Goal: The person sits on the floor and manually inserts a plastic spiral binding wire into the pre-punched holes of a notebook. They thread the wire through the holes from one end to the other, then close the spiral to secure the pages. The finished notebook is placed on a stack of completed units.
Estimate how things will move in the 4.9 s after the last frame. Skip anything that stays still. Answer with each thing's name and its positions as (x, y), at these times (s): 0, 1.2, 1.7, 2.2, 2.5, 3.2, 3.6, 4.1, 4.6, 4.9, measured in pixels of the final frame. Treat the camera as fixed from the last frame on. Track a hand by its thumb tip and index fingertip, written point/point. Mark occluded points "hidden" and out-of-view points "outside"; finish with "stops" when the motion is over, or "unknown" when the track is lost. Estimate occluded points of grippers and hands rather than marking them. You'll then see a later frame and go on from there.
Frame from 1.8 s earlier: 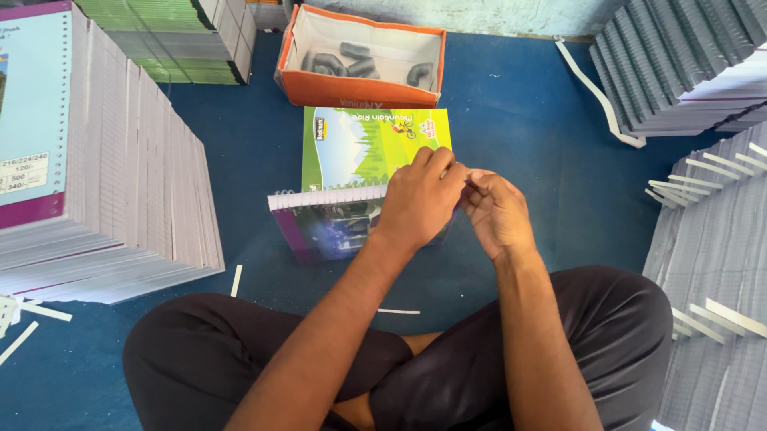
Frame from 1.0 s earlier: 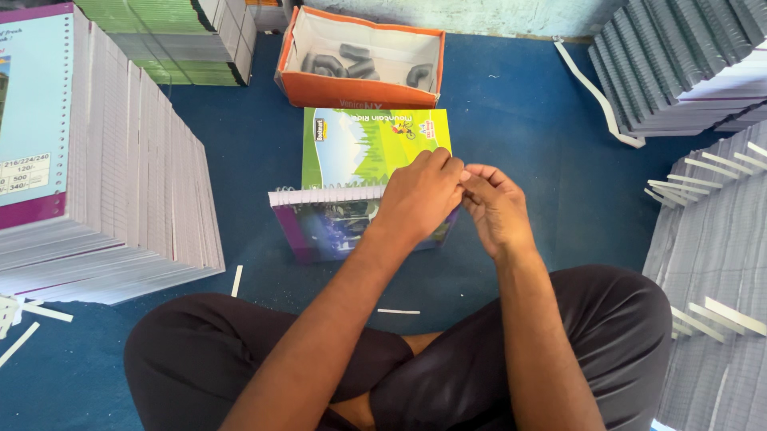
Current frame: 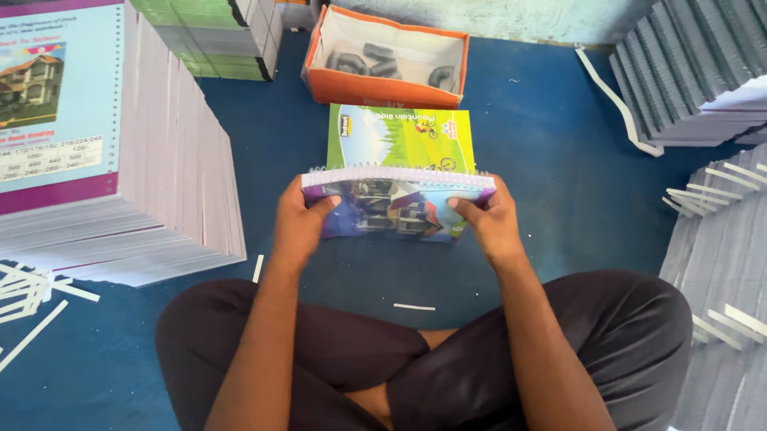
purple spiral notebook with house cover: (395, 204) (397, 206) (464, 145) (549, 75) (553, 105) (547, 159) (545, 159) (554, 143) (549, 162) (549, 162)
left hand: (338, 199)/(332, 181) (403, 197)/(413, 185) (460, 128)/(459, 111) (518, 62)/(515, 55) (521, 94)/(512, 90) (504, 156)/(491, 136) (508, 157)/(502, 146) (525, 134)/(520, 112) (437, 156)/(436, 144) (417, 183)/(417, 173)
right hand: (451, 199)/(465, 176) (451, 213)/(459, 193) (574, 112)/(601, 105) (574, 112)/(561, 105) (590, 122)/(583, 112) (581, 165)/(590, 149) (566, 172)/(583, 158) (568, 136)/(580, 118) (499, 152)/(500, 133) (466, 180)/(465, 161)

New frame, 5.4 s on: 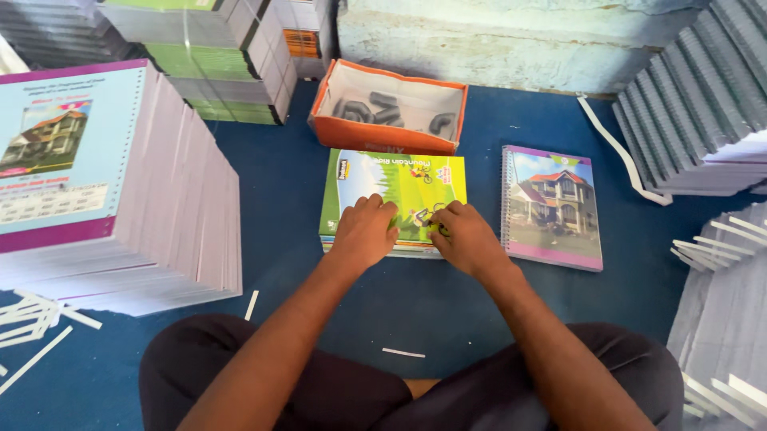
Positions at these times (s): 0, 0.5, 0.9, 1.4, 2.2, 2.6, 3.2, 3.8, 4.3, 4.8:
left hand: (394, 230)/(391, 215) (300, 198)/(295, 169) (135, 246)/(112, 171) (115, 271)/(113, 179) (117, 251)/(105, 173) (118, 252)/(110, 179) (106, 249)/(103, 172) (83, 231)/(45, 149) (97, 237)/(74, 167) (90, 233)/(72, 167)
right hand: (433, 236)/(432, 222) (426, 236)/(427, 220) (418, 234)/(418, 218) (417, 231)/(417, 215) (420, 226)/(420, 210) (354, 224)/(349, 202) (154, 255)/(137, 235) (147, 155)/(134, 184) (144, 204)/(139, 189) (138, 276)/(124, 239)

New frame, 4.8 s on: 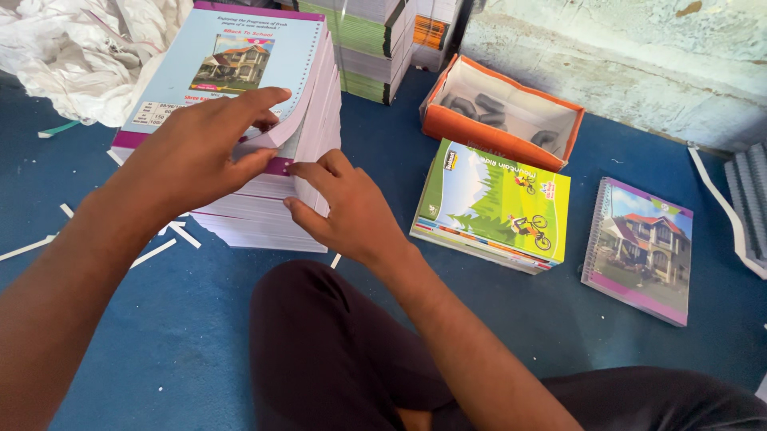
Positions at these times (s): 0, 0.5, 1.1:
right hand: (290, 206)/(291, 169) (287, 200)/(294, 161) (282, 200)/(292, 151)

